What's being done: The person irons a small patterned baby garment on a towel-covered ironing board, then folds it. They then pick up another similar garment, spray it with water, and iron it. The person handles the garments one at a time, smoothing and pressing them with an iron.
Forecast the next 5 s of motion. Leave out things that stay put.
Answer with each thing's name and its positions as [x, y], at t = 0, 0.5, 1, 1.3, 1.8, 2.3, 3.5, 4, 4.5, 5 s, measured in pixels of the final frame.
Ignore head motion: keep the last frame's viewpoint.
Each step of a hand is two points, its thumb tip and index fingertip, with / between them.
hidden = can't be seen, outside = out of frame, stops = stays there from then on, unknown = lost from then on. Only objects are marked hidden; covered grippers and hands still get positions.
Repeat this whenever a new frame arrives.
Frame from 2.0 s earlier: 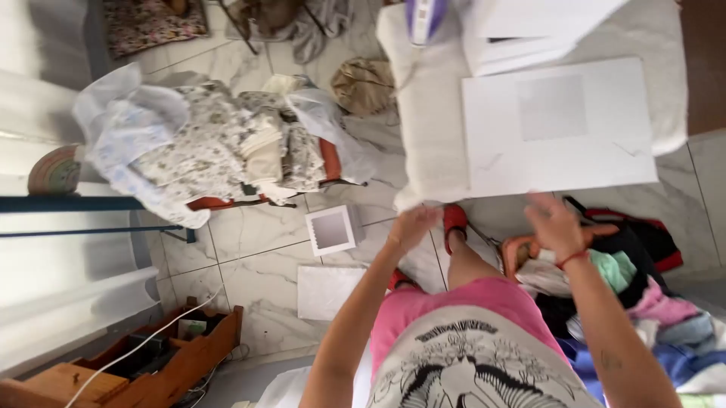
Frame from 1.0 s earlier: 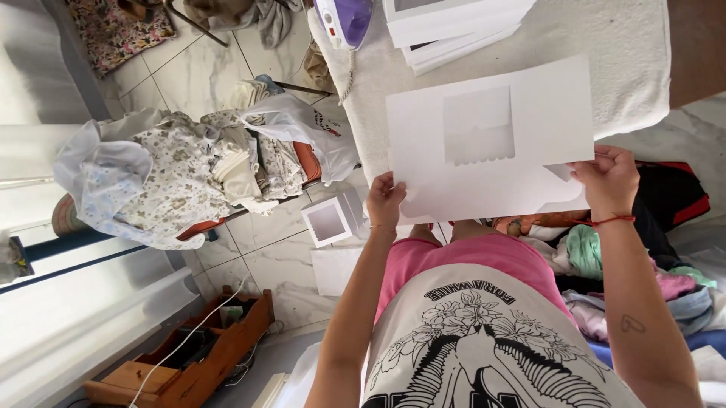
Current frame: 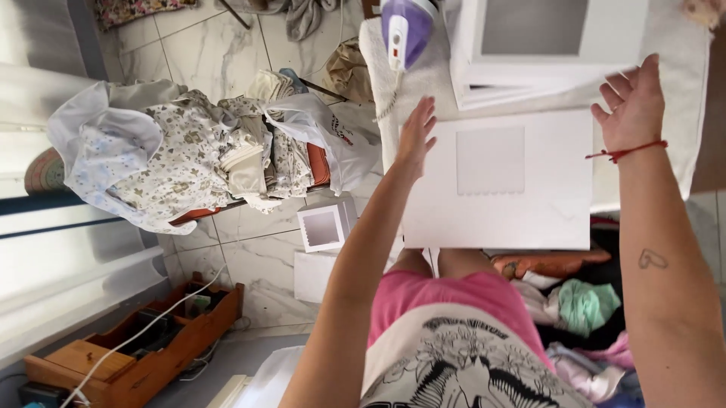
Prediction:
stack of white window boxes: [550, 34] [537, 89] [355, 284] [327, 275] [366, 222] [353, 217] stops
stack of white window boxes: [510, 91] [510, 91] hidden hidden hidden hidden [513, 0] [368, 177] [311, 309] [368, 261]
left hand: [426, 99]/[433, 99] [450, 96]/[449, 102] [261, 315]/[271, 290] [312, 303]/[315, 292] [370, 242]/[372, 239] [349, 262]/[354, 261] [417, 9]/[429, 9] [358, 193]/[375, 170] [296, 337]/[292, 320] [337, 276]/[334, 266]
right hand: [656, 57]/[620, 70] [553, 116]/[537, 119] [404, 187]/[399, 186] [336, 210]/[335, 208] [343, 205]/[343, 203] [360, 198]/[359, 202] [584, 43]/[552, 52] unknown

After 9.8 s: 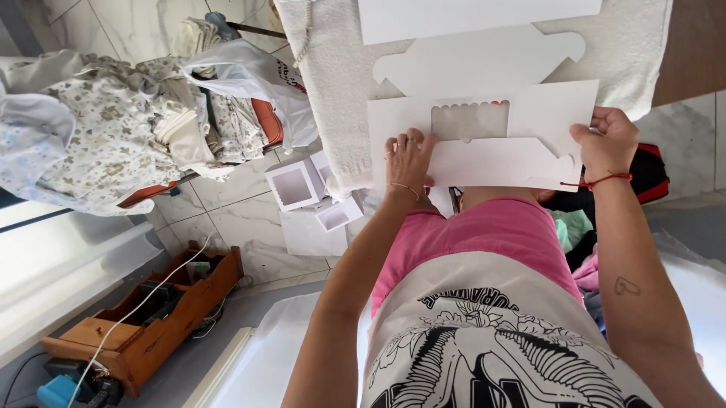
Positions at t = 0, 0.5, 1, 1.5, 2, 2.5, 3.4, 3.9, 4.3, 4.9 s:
left hand: [427, 188]/[430, 142] [444, 181]/[455, 176] [436, 189]/[448, 173] [400, 135]/[366, 116] [494, 154]/[459, 111] [381, 167]/[360, 160] [431, 177]/[446, 164] [420, 169]/[414, 152] [441, 171]/[416, 136] [439, 152]/[439, 154]
right hand: [573, 127]/[585, 112] [598, 110]/[599, 84] [487, 141]/[533, 80] [466, 155]/[498, 100] [488, 159]/[497, 102] [590, 160]/[616, 178] [504, 216]/[529, 158] [510, 197]/[564, 149] [507, 180]/[540, 147] [516, 163]/[554, 135]

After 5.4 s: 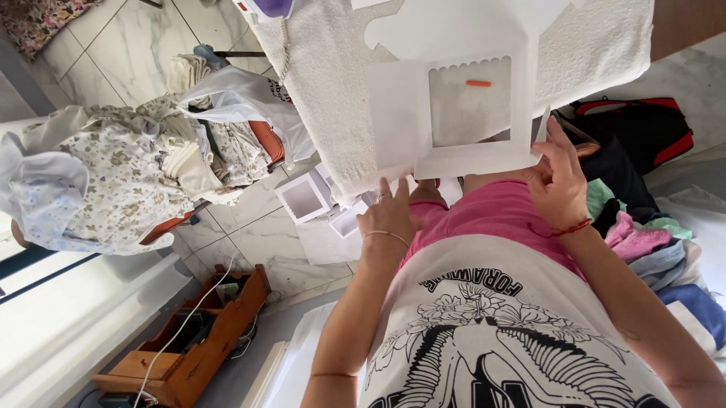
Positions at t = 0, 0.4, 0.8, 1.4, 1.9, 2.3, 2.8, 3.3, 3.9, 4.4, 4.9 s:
white fold-up cardboard box blank with scalloped window: [465, 82] [468, 80] [467, 75] [457, 83] [463, 78] [468, 75] [469, 72] [474, 79] [479, 84] [494, 71] [504, 55]
left hand: [426, 229]/[405, 179] [550, 147]/[536, 130] [492, 136]/[496, 121] [496, 142]/[499, 126] [493, 141]/[509, 116] [499, 142]/[517, 113] [521, 145]/[541, 115] [360, 144]/[409, 105] [417, 118]/[430, 123] [463, 127]/[447, 123] [459, 134]/[459, 135]
right hand: [526, 162]/[536, 148] [534, 176]/[544, 177] [537, 186]/[540, 191] [531, 209]/[513, 183] [535, 183]/[539, 172] [550, 179]/[553, 170] [540, 138]/[544, 140] [450, 164]/[462, 137] [437, 197]/[430, 204] [448, 163]/[446, 168] [471, 150]/[468, 154]

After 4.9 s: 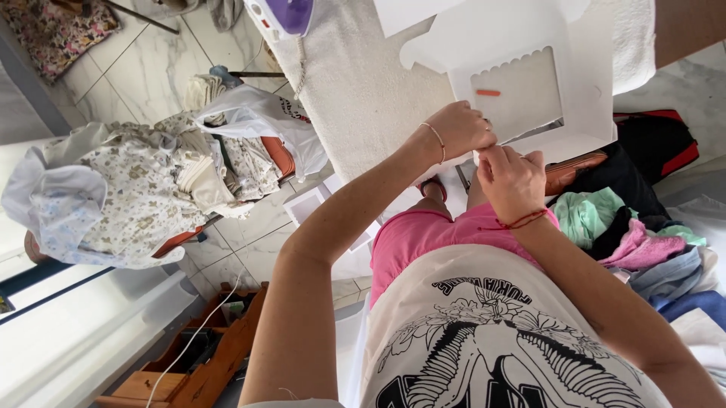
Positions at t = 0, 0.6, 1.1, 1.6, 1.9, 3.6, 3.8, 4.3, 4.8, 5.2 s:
white fold-up cardboard box blank with scalloped window: [516, 68] [539, 52] [546, 49] [551, 54] [543, 55] [492, 79] [488, 75] [482, 56] [476, 55] [471, 71]
left hand: [475, 144]/[475, 144] [506, 108]/[512, 115] [539, 119]/[540, 122] [540, 121]/[538, 128] [536, 121]/[536, 138] [405, 145]/[373, 136] [410, 151]/[382, 140] [484, 133]/[432, 101] [505, 116]/[459, 86] [483, 132]/[455, 100]
right hand: [489, 157]/[487, 161] [563, 181]/[593, 174] [588, 153]/[574, 165] [613, 169]/[574, 168] [609, 162]/[578, 166] unknown

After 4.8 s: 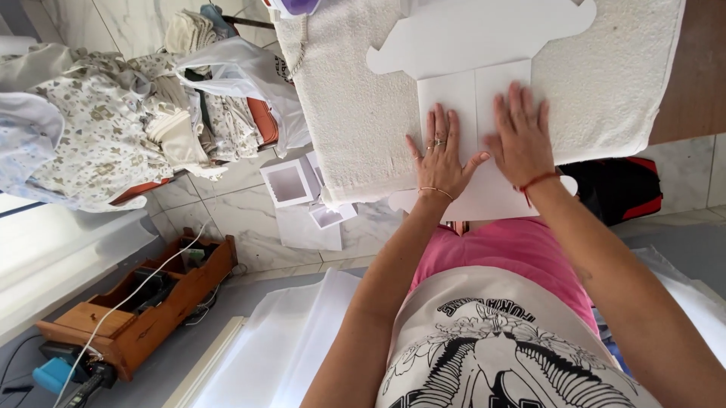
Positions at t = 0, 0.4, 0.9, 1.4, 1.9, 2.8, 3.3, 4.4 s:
white fold-up cardboard box blank with scalloped window: [476, 85] [467, 100] [454, 117] [456, 119] [464, 137] [457, 106] [469, 94] [470, 65]
left hand: [488, 156]/[452, 113] [464, 163]/[445, 126] [397, 229]/[397, 228] [410, 225]/[397, 207] [414, 220]/[402, 194] [394, 189]/[418, 182] [409, 181]/[402, 170] [347, 111]/[338, 100]
right hand: [488, 135]/[497, 97] [501, 184]/[521, 143] [543, 211]/[531, 208] [497, 226]/[504, 208] [537, 217]/[514, 196] [512, 183]/[531, 165] [507, 191]/[504, 168] [617, 107]/[634, 87]

